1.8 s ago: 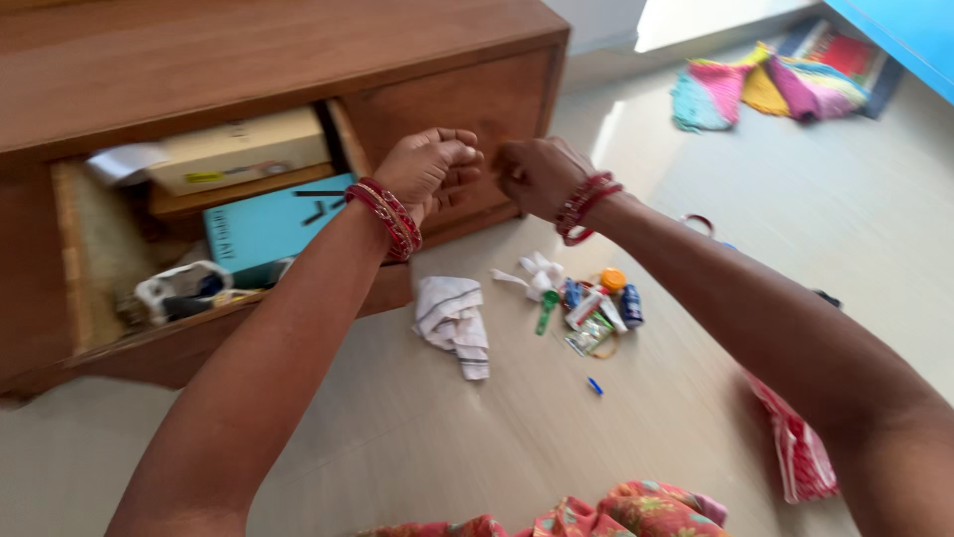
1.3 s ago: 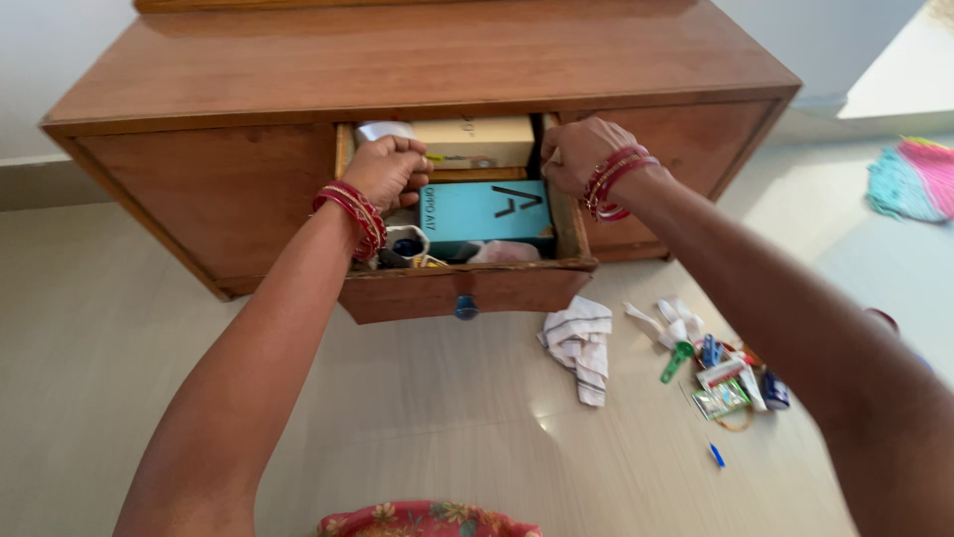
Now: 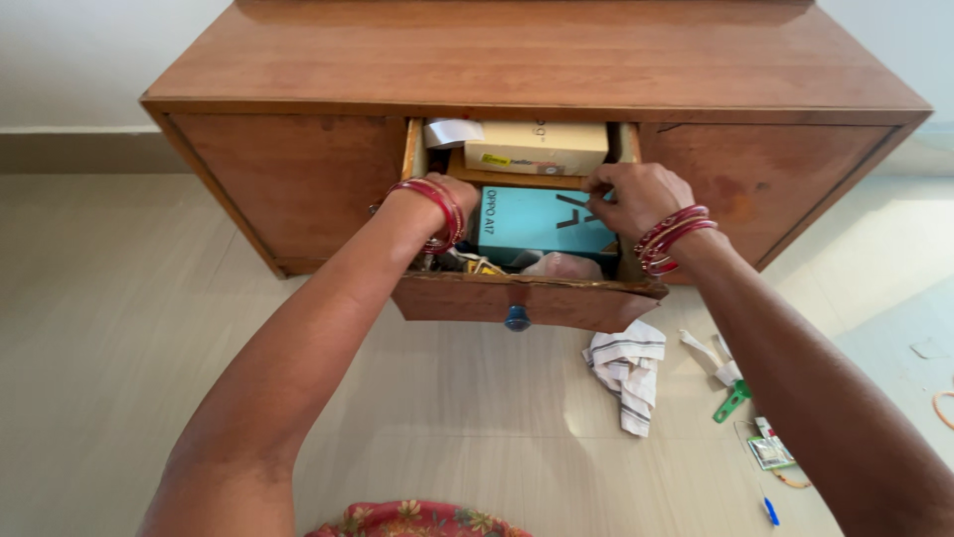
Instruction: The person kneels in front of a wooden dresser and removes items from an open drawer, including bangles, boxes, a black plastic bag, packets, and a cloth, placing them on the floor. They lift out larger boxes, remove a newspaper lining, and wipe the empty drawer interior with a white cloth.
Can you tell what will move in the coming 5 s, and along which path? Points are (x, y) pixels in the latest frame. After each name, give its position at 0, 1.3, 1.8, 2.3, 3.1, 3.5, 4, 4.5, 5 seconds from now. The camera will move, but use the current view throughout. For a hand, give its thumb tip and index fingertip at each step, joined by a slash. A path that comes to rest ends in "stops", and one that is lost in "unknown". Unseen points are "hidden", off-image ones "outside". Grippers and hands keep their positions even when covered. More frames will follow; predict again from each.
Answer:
white cord and black strap bundle: (452, 260) (461, 244) (457, 217) (445, 206) (451, 194) (449, 195) (450, 186) (688, 155) (842, 334)
yellow matchbox: (481, 267) (481, 267) hidden hidden hidden hidden (503, 245) (746, 207) (912, 418)
left hand: (451, 236)/(454, 219) (447, 236)/(476, 215) (448, 196)/(456, 178) (437, 181)/(445, 160) (442, 171)/(448, 150) (443, 172)/(447, 153) (448, 163)/(447, 140) (677, 122)/(673, 99) (836, 310)/(835, 298)
right hand: (592, 203)/(590, 188) (550, 261)/(552, 226) (511, 269)/(509, 243) (517, 284)/(483, 272) (505, 272)/(488, 269) (506, 274)/(492, 267) (513, 258)/(507, 242) (754, 218)/(737, 181) (914, 431)/(891, 411)

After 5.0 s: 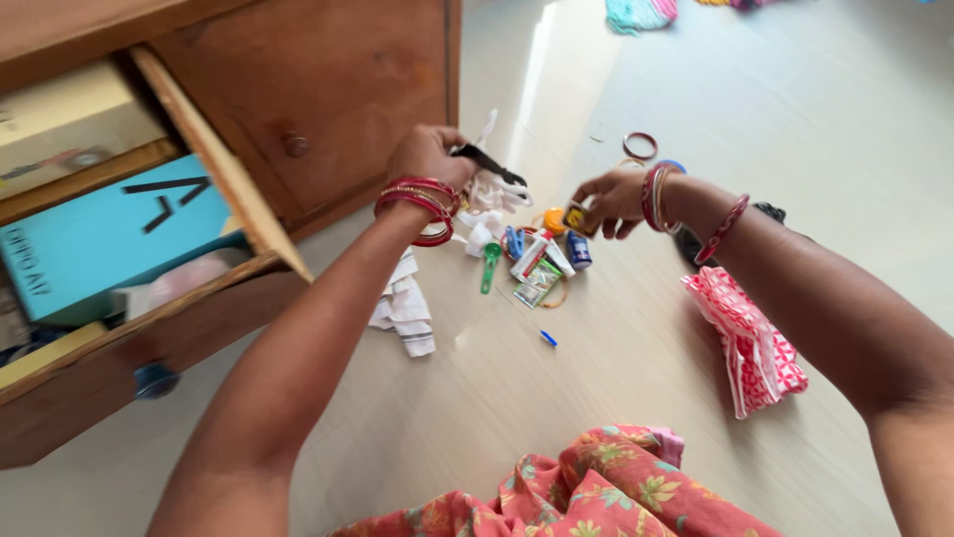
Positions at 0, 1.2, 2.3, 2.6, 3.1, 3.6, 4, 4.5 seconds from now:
yellow matchbox: (577, 219) (595, 288) stops
turquoise OPPO phone box: (116, 242) (116, 242) (116, 242) (84, 253) (90, 251) (90, 247) (81, 246) (42, 238)
left hand: (475, 162)/(472, 150) (440, 131)/(438, 122) (30, 251)/(9, 269) (28, 248)/(24, 269) (82, 280)/outside (71, 240)/(32, 249) (78, 316)/outside (26, 292)/outside
right hand: (584, 228)/(570, 219) (518, 198)/(506, 192) (126, 221)/(106, 194) (151, 259)/(125, 218) (161, 257)/(108, 207) (175, 259)/(89, 182) (173, 263)/(91, 192) (150, 276)/(48, 166)

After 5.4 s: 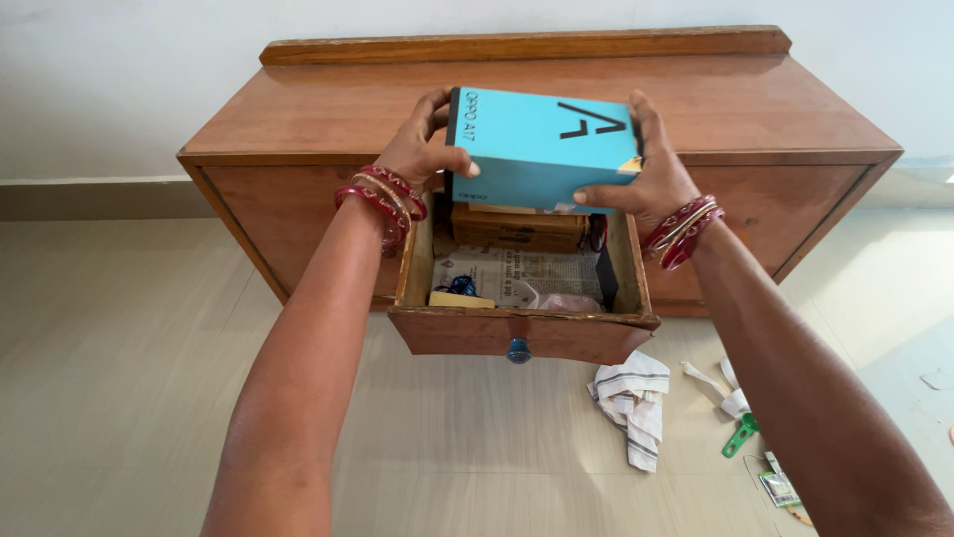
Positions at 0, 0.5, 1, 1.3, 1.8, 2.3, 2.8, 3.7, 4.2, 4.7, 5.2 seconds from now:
turquoise OPPO phone box: (543, 149) (633, 132) (763, 200) (858, 255) outside outside outside (941, 478) stops
yellow card, small box and blue lanyard bunch: (461, 294) (461, 294) (461, 294) (461, 294) (461, 294) (461, 294) (461, 294) (461, 294) (486, 306) hidden hidden
plastic packet, pink jar and slim carton bunch: (569, 303) (569, 303) (569, 303) (569, 303) (569, 303) (569, 303) (569, 303) (569, 303) (542, 303) (553, 300) (544, 297)
left hand: (475, 170)/(456, 87) (541, 135)/(537, 60) (700, 155)/(670, 127) (792, 205)/(769, 157) (813, 308)/(787, 300) (814, 366)/(807, 341) (792, 348)/(780, 328) (507, 270)/(497, 241) (479, 320)/(472, 294) (484, 317)/(476, 298) (491, 315)/(485, 303)
right hand: (576, 201)/(634, 91) (658, 188)/(709, 96) (778, 249)/(844, 162) (924, 258)/(866, 250) outside outside outside (607, 244)/(607, 234) (547, 319)/(547, 289) (567, 314)/(551, 295) (564, 320)/(549, 301)

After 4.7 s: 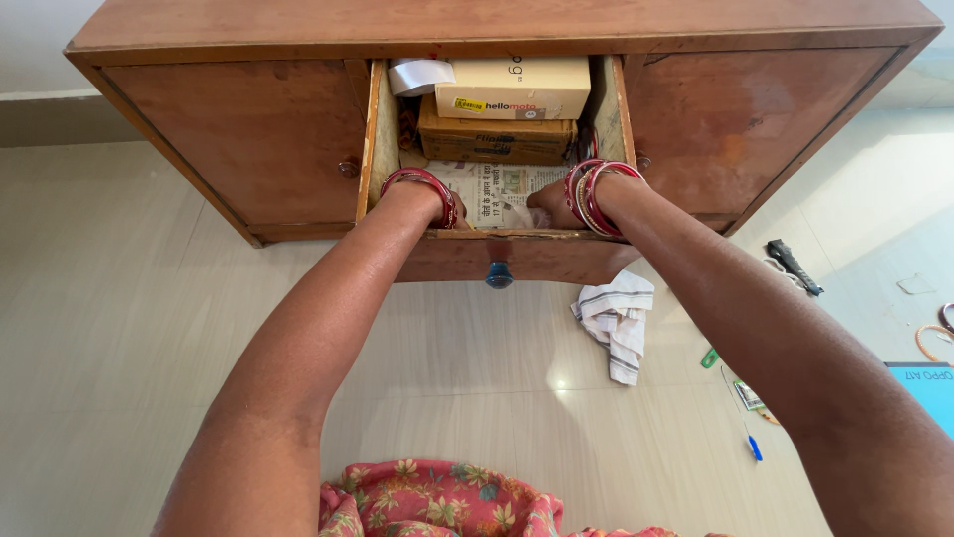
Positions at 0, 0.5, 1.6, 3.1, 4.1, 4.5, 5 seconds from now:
yellow card, small box and blue lanyard bunch: hidden hidden (474, 213) (469, 160) (460, 135) (438, 118) (438, 110)
plastic packet, pink jar and slim carton bunch: (537, 219) (527, 216) (521, 208) (518, 212) (506, 211) (494, 205) (499, 198)
left hand: (460, 241)/(452, 220) (468, 238)/(462, 225) (464, 229)/(466, 223) (491, 146)/(489, 153) (479, 126)/(461, 119) (461, 110)/(457, 108) (457, 109)/(450, 102)
right hand: (553, 234)/(534, 214) (549, 241)/(532, 220) (538, 232)/(525, 201) (540, 233)/(526, 210) (525, 225)/(507, 198) (530, 229)/(509, 200) (521, 223)/(518, 196)

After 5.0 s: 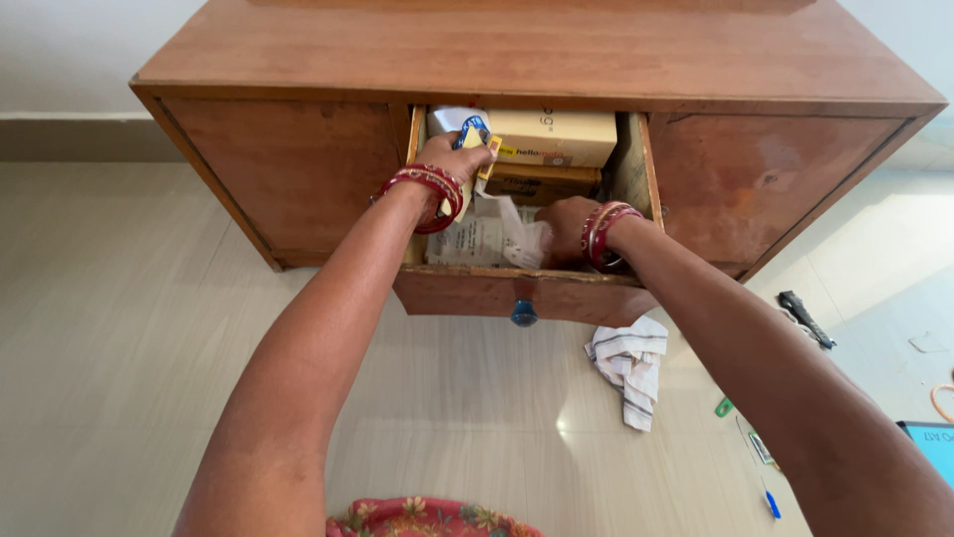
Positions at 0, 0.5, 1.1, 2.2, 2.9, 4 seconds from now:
yellow card, small box and blue lanyard bunch: (473, 154) (489, 132) (804, 148) (816, 468) (784, 482) (784, 482)
plastic packet, pink jar and slim carton bunch: (525, 239) (607, 146) outside (941, 502) outside outside
left hand: (491, 154)/(483, 145) (504, 114)/(497, 113) (816, 121)/(796, 126) (826, 445)/(795, 415) (836, 389)/(823, 373) (763, 167)/(764, 163)
right hand: (544, 263)/(541, 237) (590, 176)/(599, 147) (895, 179)/(889, 162) (872, 486)/(899, 483) outside (821, 214)/(796, 202)

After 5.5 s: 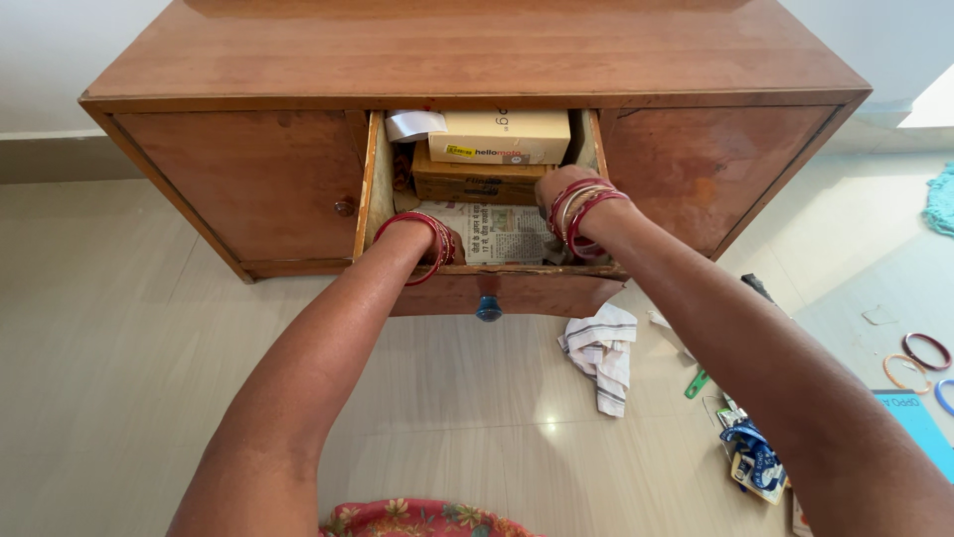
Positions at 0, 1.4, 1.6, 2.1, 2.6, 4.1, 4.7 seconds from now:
flat black plate with holes: hidden (617, 150) (682, 140) (819, 216) (829, 370) (832, 461) (832, 461)
left hand: (459, 271)/(456, 252) (572, 225)/(565, 215) (598, 170)/(591, 162) (763, 223)/(761, 218) (802, 340)/(782, 333) (730, 162)/(740, 159) (528, 109)/(531, 105)
right hand: (560, 220)/(556, 206) (612, 166)/(608, 141) (661, 148)/(663, 127) (796, 204)/(794, 192) (828, 366)/(815, 350) (776, 184)/(766, 171) (639, 140)/(639, 136)

